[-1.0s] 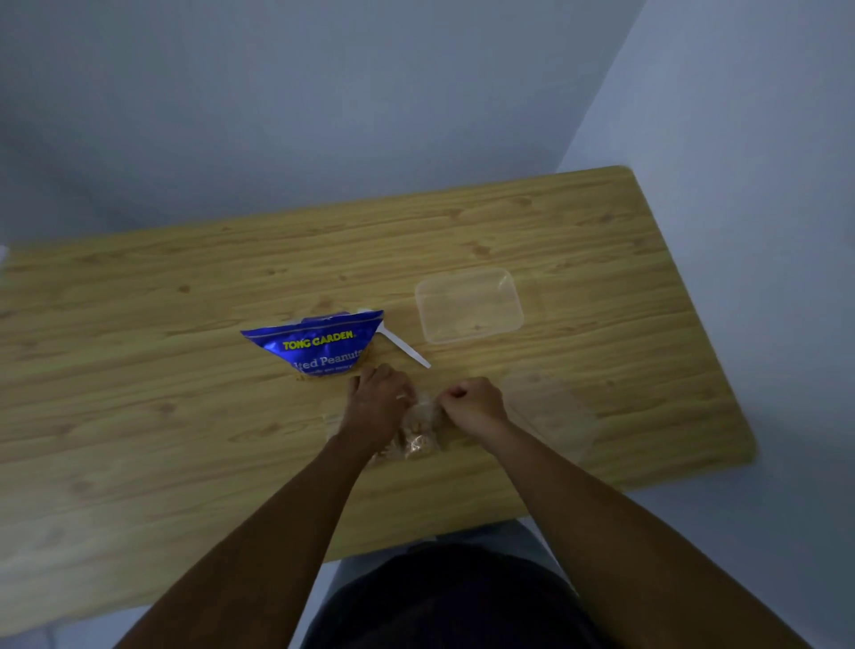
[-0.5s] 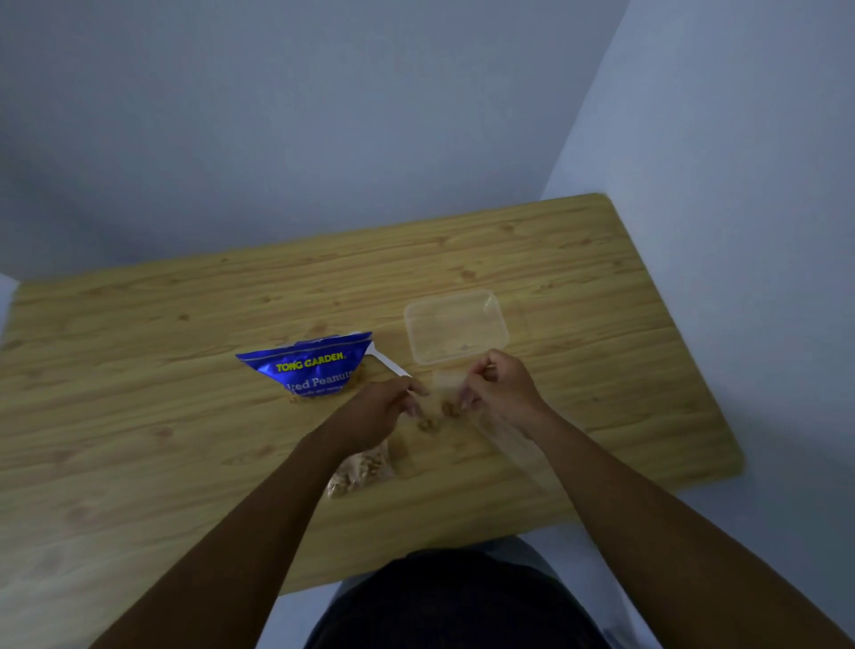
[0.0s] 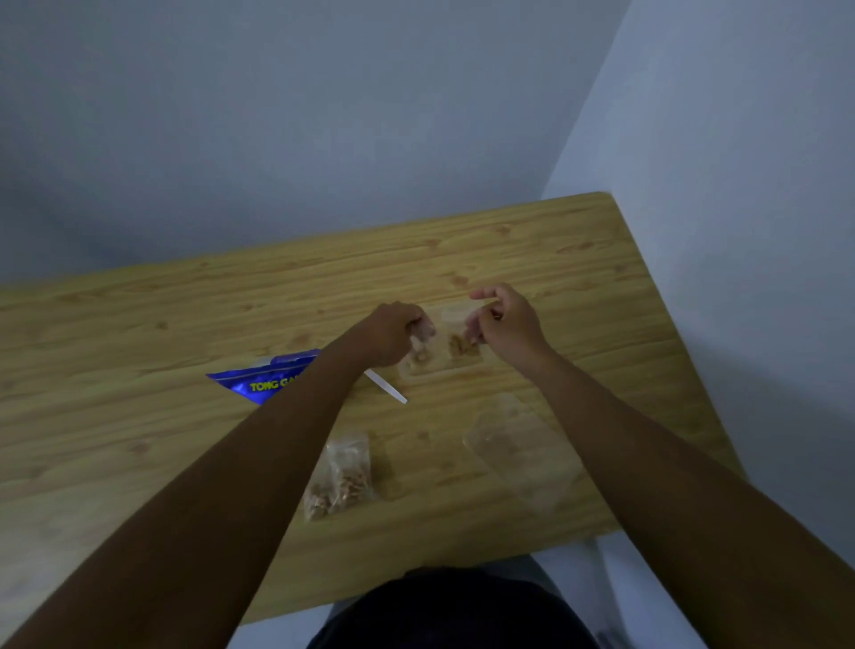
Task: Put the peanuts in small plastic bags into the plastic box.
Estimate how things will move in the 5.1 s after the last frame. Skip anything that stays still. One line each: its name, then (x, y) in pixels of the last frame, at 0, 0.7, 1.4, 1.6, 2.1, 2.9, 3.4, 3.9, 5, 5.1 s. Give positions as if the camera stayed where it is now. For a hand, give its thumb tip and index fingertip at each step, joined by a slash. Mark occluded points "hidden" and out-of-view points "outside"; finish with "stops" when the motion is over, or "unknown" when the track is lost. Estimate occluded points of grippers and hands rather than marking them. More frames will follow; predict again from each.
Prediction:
small clear bag of peanuts: (318, 490) (318, 490) (318, 490) (317, 499) (322, 489) (325, 492) (331, 487) (351, 474) (429, 339) (431, 338)
small clear bag of peanuts: (350, 472) (350, 472) (350, 472) (346, 475) (363, 480) (366, 474) (379, 480) (403, 484) (459, 338) (459, 338)
left hand: (399, 331)/(421, 333) (408, 340)/(422, 318) (312, 446)/(316, 431) (304, 466)/(292, 450) (310, 474)/(304, 464) (314, 475)/(317, 469) (310, 479)/(329, 465) (330, 460)/(346, 453) (418, 327)/(424, 316) (421, 331)/(425, 309)
right hand: (489, 312)/(475, 301) (471, 331)/(464, 317) (375, 434)/(386, 445) (331, 445)/(368, 448) (361, 455)/(365, 455) (350, 461)/(374, 443) (364, 472)/(360, 455) (400, 465)/(407, 467) (460, 322)/(454, 317) (453, 326)/(454, 306)

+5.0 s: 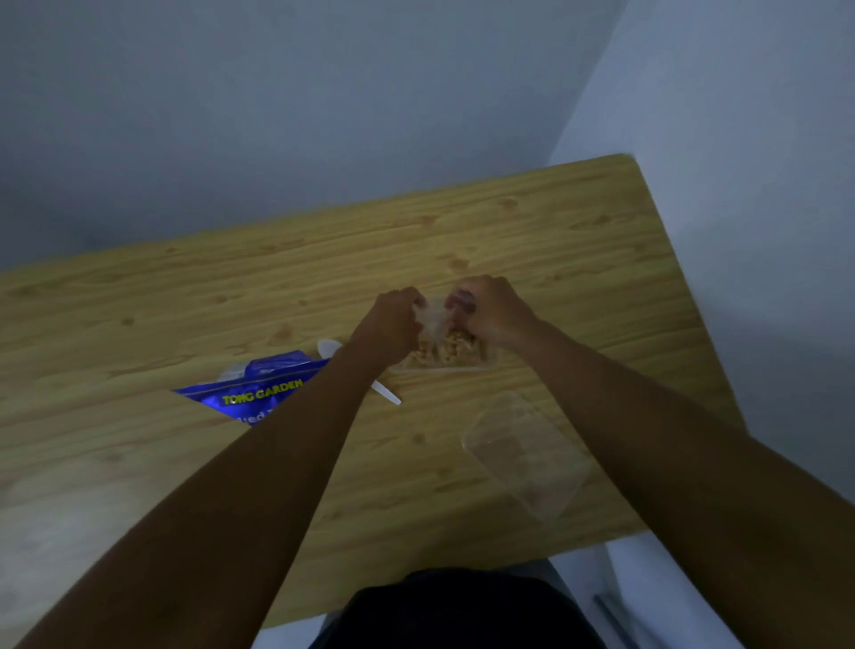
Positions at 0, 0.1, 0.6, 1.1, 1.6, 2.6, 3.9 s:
clear plastic box lid: (526, 455) (526, 455) (526, 455) (526, 455) (517, 443) (489, 340) (439, 336)
left hand: (413, 325)/(419, 311) (415, 329)/(420, 303) (428, 360)/(429, 331) (444, 360)/(430, 331) (429, 391)/(433, 370) (396, 410)/(388, 368) (395, 373)/(387, 371)
right hand: (460, 317)/(453, 311) (452, 323)/(453, 299) (461, 337)/(459, 330) (480, 351)/(464, 344) (481, 463)/(534, 386) (474, 380)/(493, 320) (462, 350)/(473, 306)

